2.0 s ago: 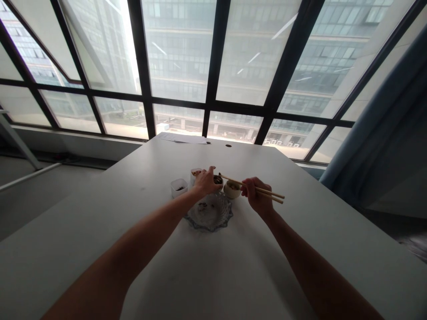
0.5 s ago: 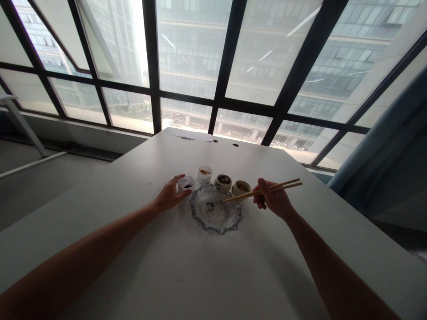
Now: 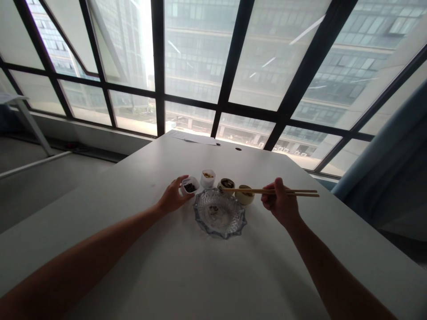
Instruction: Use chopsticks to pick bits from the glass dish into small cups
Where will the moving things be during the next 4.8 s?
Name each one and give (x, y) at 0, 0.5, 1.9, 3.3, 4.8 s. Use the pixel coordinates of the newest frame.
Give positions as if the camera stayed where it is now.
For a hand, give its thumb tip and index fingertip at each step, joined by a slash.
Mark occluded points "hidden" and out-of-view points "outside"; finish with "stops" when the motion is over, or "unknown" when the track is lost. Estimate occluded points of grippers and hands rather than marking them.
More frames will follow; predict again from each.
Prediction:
pair of wooden chopsticks: (270, 191) (226, 198) (257, 212) stops
right hand: (279, 177)/(266, 191) (215, 191)/(215, 200) (245, 202)/(243, 214) (246, 205)/(246, 217) (268, 199)/(258, 209)

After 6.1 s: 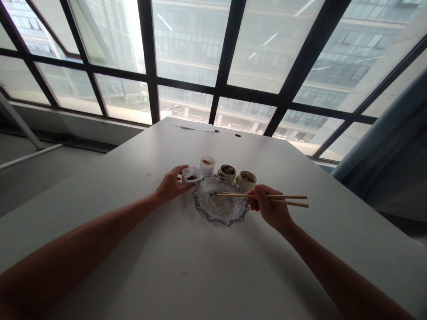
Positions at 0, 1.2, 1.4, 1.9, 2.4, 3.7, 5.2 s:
pair of wooden chopsticks: (262, 197) (263, 203) (264, 212) (271, 200) (267, 203) (269, 208) (267, 207)
right hand: (255, 186)/(249, 198) (253, 193)/(250, 205) (249, 201)/(251, 215) (260, 189)/(254, 200) (255, 192)/(252, 205) (255, 196)/(252, 208) (253, 196)/(252, 210)

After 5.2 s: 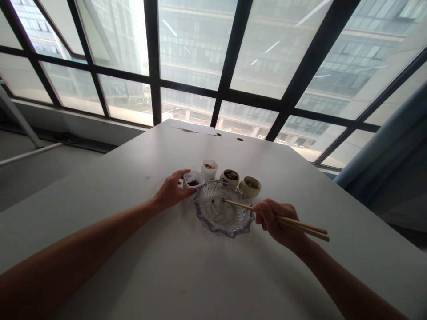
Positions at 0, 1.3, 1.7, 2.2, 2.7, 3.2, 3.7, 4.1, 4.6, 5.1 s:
pair of wooden chopsticks: (275, 218) (261, 229) (279, 198) (281, 230) (246, 198) (263, 203) (256, 210) (256, 205) (270, 195) (245, 200)
small translucent cup of dark bits: (193, 181) (193, 181) (193, 181) (193, 181) (193, 181) (190, 178) (188, 172) (189, 174) (190, 175) (192, 178)
small dark bit: (223, 200) (221, 199) (220, 190) (221, 180) (198, 169) hidden hidden hidden hidden hidden
small dark bit: (213, 202) (213, 202) (213, 202) (213, 202) (213, 202) (213, 202) (213, 202) (214, 199) (214, 190) (196, 171)
left hand: (195, 189)/(192, 171) (196, 189)/(192, 172) (196, 189)/(192, 172) (196, 189)/(192, 172) (196, 189)/(191, 172) (192, 187)/(189, 168) (189, 181)/(184, 163) (191, 182)/(185, 163) (192, 184)/(187, 164) (194, 185)/(189, 166)
right hand: (259, 205)/(258, 220) (239, 218)/(247, 229) (266, 185)/(262, 196) (259, 218)/(258, 221) (229, 191)/(227, 194) (250, 189)/(250, 204) (238, 202)/(244, 216) (240, 195)/(244, 211) (265, 181)/(258, 195) (228, 192)/(226, 196)

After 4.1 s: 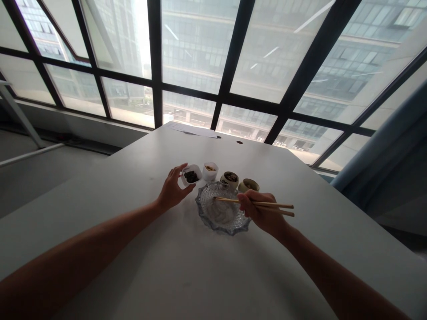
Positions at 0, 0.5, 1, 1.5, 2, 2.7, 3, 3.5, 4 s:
pair of wooden chopsticks: (254, 204) (268, 196) (245, 200) (247, 202) (221, 207) (221, 207) (221, 207) (338, 237) (343, 239)
scalloped glass dish: (223, 208) (223, 208) (223, 208) (223, 208) (223, 211) (280, 245) (326, 253) (389, 278) (389, 278)
small translucent cup of dark bits: (191, 175) (192, 176) (194, 179) (195, 180) (193, 181) (220, 198) (249, 218) (261, 223) (267, 222)
small dark bit: (215, 199) (215, 191) (199, 173) hidden hidden hidden hidden hidden hidden
left hand: (193, 183)/(188, 165) (194, 184)/(190, 166) (196, 186)/(192, 168) (197, 187)/(191, 169) (196, 186)/(190, 169) (218, 199)/(208, 179) (242, 216)/(233, 194) (252, 221)/(244, 198) (258, 220)/(251, 196)
right hand: (239, 196)/(244, 211) (263, 182)/(257, 196) (229, 192)/(227, 196) (232, 195)/(232, 196) (239, 200)/(235, 187) (292, 231)/(285, 221) (329, 239)/(320, 228) (343, 215)/(337, 226) (311, 221)/(330, 223)

